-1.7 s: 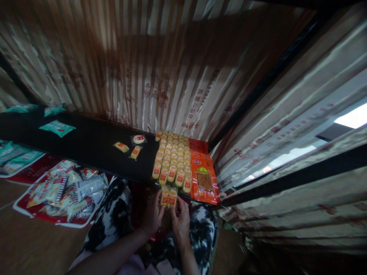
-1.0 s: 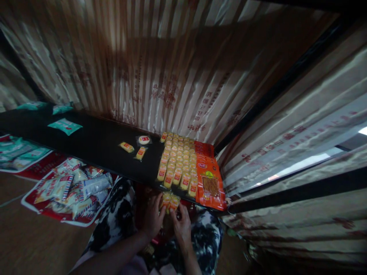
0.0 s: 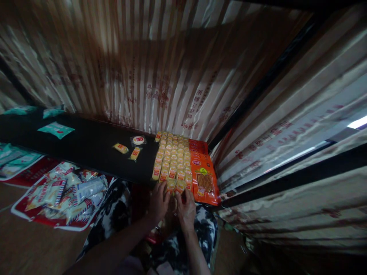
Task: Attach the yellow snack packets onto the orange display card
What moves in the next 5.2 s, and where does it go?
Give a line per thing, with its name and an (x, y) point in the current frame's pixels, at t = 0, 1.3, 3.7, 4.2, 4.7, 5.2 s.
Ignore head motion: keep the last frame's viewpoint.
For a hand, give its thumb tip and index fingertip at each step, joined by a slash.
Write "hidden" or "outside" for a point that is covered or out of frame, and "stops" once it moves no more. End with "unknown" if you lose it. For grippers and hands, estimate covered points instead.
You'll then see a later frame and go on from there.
left hand: (166, 191)/(167, 182) (167, 188)/(168, 179) (152, 207)/(153, 207) (150, 212)/(151, 211) (149, 219)/(153, 213) unknown
right hand: (178, 193)/(182, 188) (181, 191)/(187, 182) (147, 215)/(146, 208) (152, 208)/(151, 210) (159, 205)/(155, 215) (157, 204)/(153, 212)

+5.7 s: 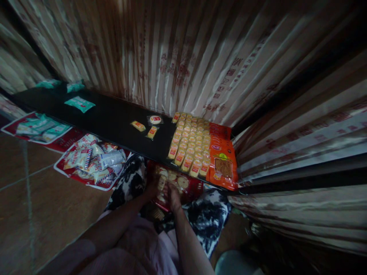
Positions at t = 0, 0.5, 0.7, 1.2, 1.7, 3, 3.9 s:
yellow snack packet with red label: (162, 183) (161, 182) (161, 182) (163, 184) (164, 182) (162, 176) (159, 155)
left hand: (164, 183)/(164, 185) (165, 184)/(167, 185) (165, 186)/(167, 185) (165, 186)/(164, 184) (162, 188)/(162, 186) (156, 181)/(158, 175) (154, 160)/(156, 156)

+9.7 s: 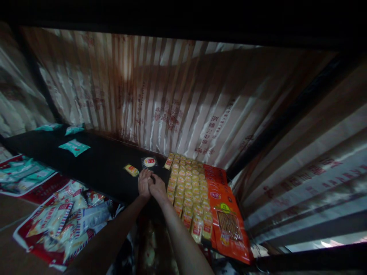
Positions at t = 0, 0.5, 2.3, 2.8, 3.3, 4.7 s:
yellow snack packet with red label: (146, 177) (149, 175) (146, 194) (146, 195) (148, 191) (149, 184)
right hand: (151, 179)/(149, 175) (149, 179)/(149, 177) (156, 197)/(153, 193) (154, 197)/(151, 192) (152, 197)/(150, 194) (152, 191)/(150, 188)

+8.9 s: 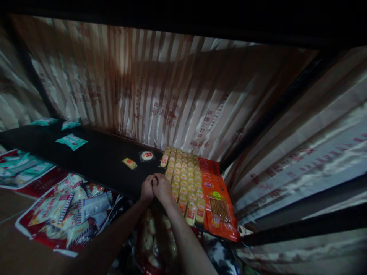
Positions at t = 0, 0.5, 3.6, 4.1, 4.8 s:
left hand: (155, 180)/(159, 178) (149, 196)/(152, 196) (156, 255)/(162, 250) (157, 266)/(163, 254) (143, 248)/(151, 223)
right hand: (156, 179)/(152, 176) (148, 195)/(144, 190) unknown

